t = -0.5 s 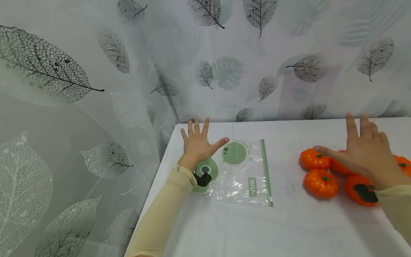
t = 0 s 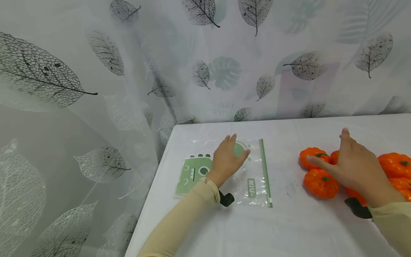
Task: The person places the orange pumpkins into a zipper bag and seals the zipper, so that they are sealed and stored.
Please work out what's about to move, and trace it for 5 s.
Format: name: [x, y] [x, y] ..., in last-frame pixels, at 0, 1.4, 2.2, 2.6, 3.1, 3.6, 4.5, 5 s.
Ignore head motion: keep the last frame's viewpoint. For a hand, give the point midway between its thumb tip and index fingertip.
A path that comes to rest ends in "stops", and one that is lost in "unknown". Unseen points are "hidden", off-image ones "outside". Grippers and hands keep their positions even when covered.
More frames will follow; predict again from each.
clear zipper bag with green dinosaur print: [223, 172] [221, 170] [221, 167] [220, 166] [217, 164] [216, 162] [219, 160] [222, 161]
small orange pumpkin: [320, 183] [314, 184] [284, 166] [271, 155] [267, 160] [262, 165] [257, 166] [247, 167]
left hand: [244, 143] [264, 180] [261, 169] [260, 167] [256, 162] [256, 162] [258, 159] [259, 159]
right hand: [332, 144] [321, 187] [289, 167] [277, 156] [272, 161] [266, 166] [260, 166] [258, 168]

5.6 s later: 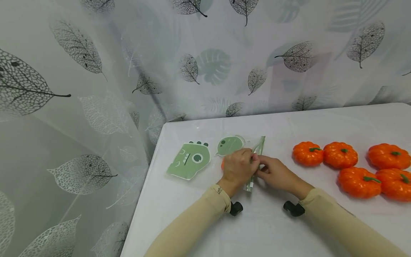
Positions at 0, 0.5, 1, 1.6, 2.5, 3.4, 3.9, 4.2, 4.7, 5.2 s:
small orange pumpkin: [308, 153] [308, 153] [308, 153] [308, 154] [299, 153] [268, 157] [261, 158] [259, 157] [250, 153] [247, 152]
right hand: [253, 165] [284, 137] [306, 133] [314, 150] [305, 155] [273, 159] [264, 159] [261, 158] stops

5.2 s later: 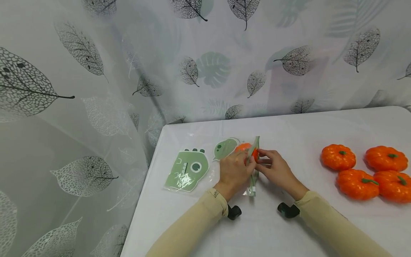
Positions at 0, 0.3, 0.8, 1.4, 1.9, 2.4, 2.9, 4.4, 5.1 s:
small orange pumpkin: [247, 154] [245, 154] [238, 151] stops
orange pumpkin: [358, 184] [358, 184] [358, 184] [358, 184] [358, 184] [358, 184] [357, 183] [349, 183] [322, 184]
right hand: [258, 157] [257, 157] [255, 156] [280, 145] [319, 139] [342, 150] [354, 163] [356, 190] [323, 186]

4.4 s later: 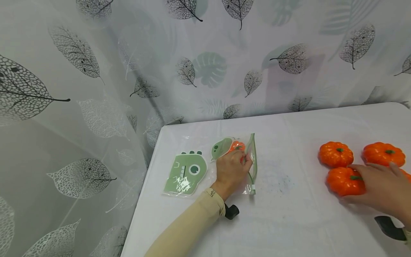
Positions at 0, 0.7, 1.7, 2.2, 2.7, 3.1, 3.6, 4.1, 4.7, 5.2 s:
orange pumpkin: [346, 181] [319, 182] [268, 170] [261, 166] [256, 167] [253, 169] [250, 169] [250, 170] [243, 171] hidden
right hand: [353, 188] [321, 184] [270, 171] [264, 166] [259, 168] [257, 169] [259, 167] [263, 170] [257, 172] [259, 170]

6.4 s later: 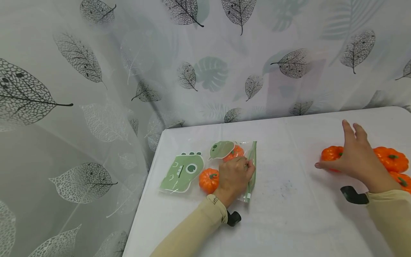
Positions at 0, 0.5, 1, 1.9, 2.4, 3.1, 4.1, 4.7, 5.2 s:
orange pumpkin: [336, 158] [336, 158] [336, 158] [321, 156] [301, 160] [273, 164] [259, 163] [255, 161] [251, 160]
right hand: [333, 143] [341, 155] [344, 161] [325, 157] [303, 161] [275, 164] [262, 163] [259, 162] [258, 159]

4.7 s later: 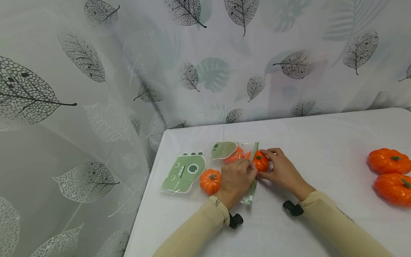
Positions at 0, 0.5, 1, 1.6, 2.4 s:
orange pumpkin: [257, 162] [253, 160] [247, 158] [247, 159] [240, 155]

